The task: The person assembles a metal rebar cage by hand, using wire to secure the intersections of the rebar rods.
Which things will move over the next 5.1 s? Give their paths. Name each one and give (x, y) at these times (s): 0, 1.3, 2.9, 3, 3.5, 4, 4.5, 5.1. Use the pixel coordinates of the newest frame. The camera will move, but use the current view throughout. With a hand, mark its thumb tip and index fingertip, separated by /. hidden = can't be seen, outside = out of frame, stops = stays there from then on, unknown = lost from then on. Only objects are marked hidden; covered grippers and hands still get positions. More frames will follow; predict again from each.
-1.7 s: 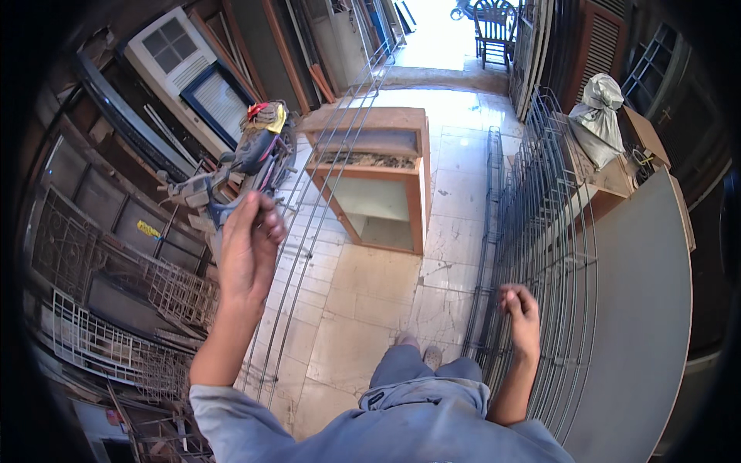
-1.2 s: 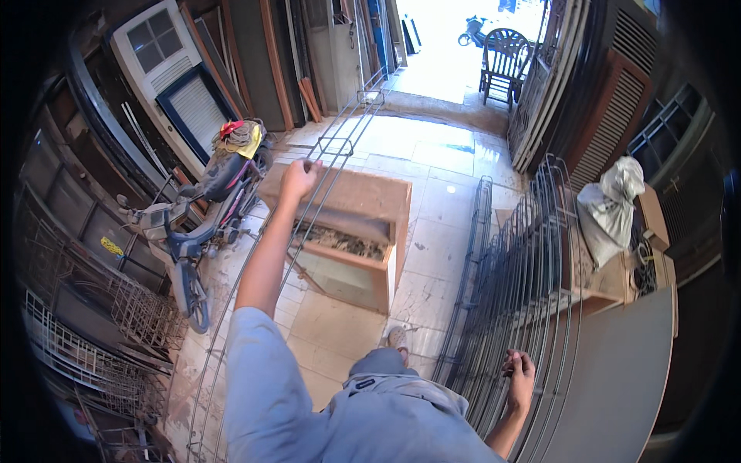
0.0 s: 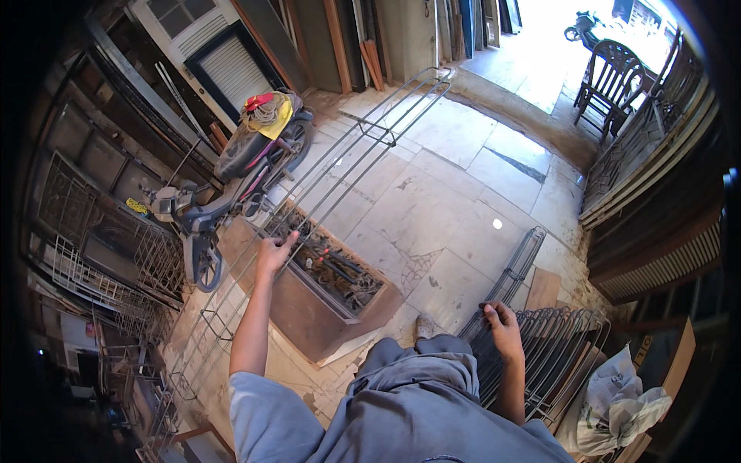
long rectangular rebar cage: (278, 231) (285, 230) (302, 200) (299, 206) (294, 216) (291, 219) (284, 246) (252, 279)
left hand: (296, 233)/(285, 253) (303, 236)/(289, 249) (289, 278)/(273, 296) (290, 273)/(274, 294) (295, 263)/(284, 279) (297, 266)/(285, 280) (305, 244)/(293, 263) (311, 231)/(298, 249)
right hand: (487, 306)/(481, 310) (423, 234)/(419, 239) (456, 79)/(453, 89) (457, 81)/(451, 89) (458, 82)/(454, 87) (461, 73)/(466, 80) (391, 237)/(388, 231) (317, 254)/(316, 244)

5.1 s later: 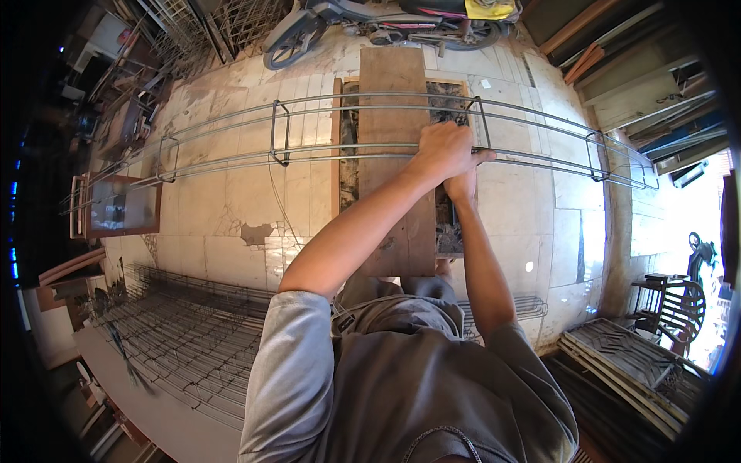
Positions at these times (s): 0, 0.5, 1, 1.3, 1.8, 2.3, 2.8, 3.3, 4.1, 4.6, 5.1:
thin tie wire: hidden hidden (556, 326) (533, 300) (560, 278) (555, 275) (547, 269) (533, 262) (604, 213) (552, 215) (521, 225)
left hand: (497, 162)/(458, 153) (493, 214)/(476, 181) (553, 287)/(543, 311) (518, 213)/(531, 227) (524, 176)/(538, 197) (507, 173)/(519, 193) (506, 186)/(518, 205) (501, 171)/(512, 195) (591, 205)/(588, 219) (564, 175)/(574, 190) (523, 216)/(523, 211)
right hand: (444, 159)/(450, 149) (519, 233)/(517, 243) (588, 364)/(558, 354) (584, 400)/(555, 392) (602, 354)/(580, 346) (587, 322)/(583, 314) (570, 318)/(563, 311) (545, 311)/(539, 305) (529, 290)/(545, 276) (536, 252)/(523, 242) (515, 235)/(508, 228)

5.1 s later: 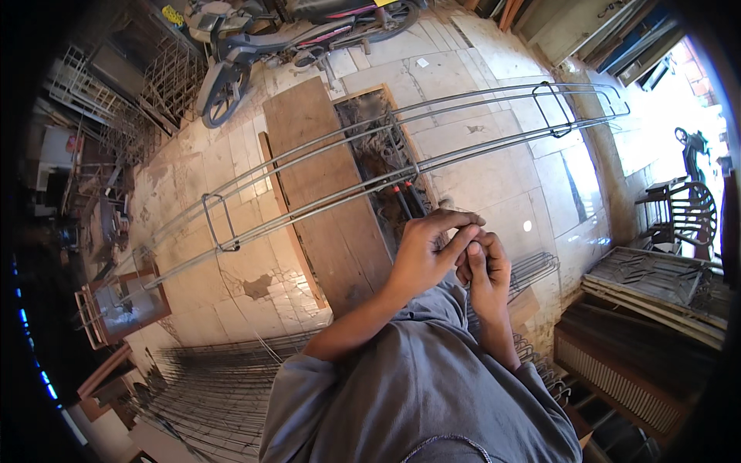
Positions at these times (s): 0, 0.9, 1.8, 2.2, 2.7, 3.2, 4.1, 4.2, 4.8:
thin tie wire: (475, 237) (426, 208) (416, 202) (416, 203) (408, 191) (408, 180) (419, 177) stops
left hand: (472, 230)/(472, 223) (420, 173)/(399, 162) (400, 174)/(388, 180) (421, 175)/(395, 182) (398, 172)/(395, 175) (405, 167)/(408, 173) (411, 173)/(408, 169) (414, 175)/(410, 168) (412, 168)/(407, 168)
right hand: (471, 249)/(463, 242) (446, 237)/(444, 232) (426, 239)/(427, 233) (423, 241)/(424, 231) (424, 213)/(420, 206) (418, 184)/(428, 179) (419, 189)/(426, 189) stops

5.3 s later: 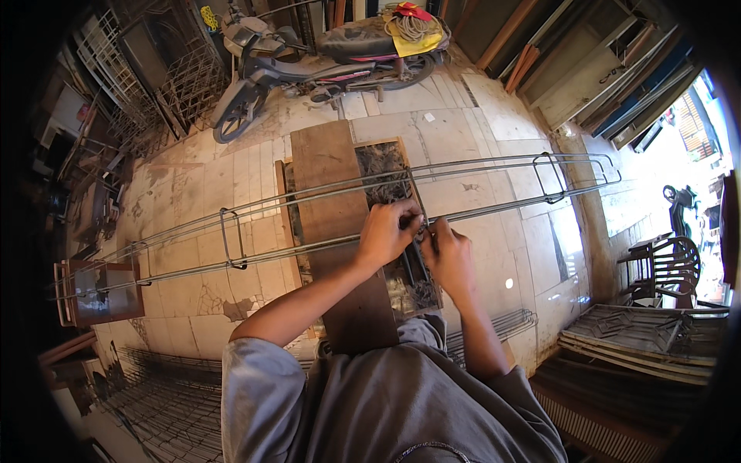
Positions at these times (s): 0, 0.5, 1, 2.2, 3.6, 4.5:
left hand: (418, 218)/(417, 215) (420, 213)/(417, 212) (421, 225)/(422, 211) (426, 236)/(417, 225) (410, 233)/(407, 228) (410, 229)/(411, 224)
right hand: (427, 236)/(435, 233) (431, 237)/(440, 221) (439, 215)/(441, 202) (425, 191)/(426, 181) (416, 240)/(422, 239) (435, 228)/(438, 225)

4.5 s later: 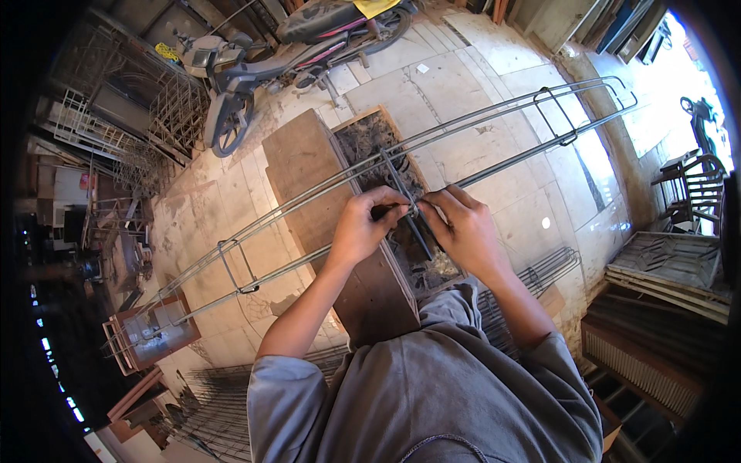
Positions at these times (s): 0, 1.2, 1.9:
thin tie wire: (415, 207) (420, 189) (415, 197)
left hand: (405, 211)/(405, 206) (409, 204)/(412, 198) (422, 217)/(417, 206)
right hand: (428, 208)/(431, 203) (427, 173)/(443, 168) (416, 192)/(425, 179)

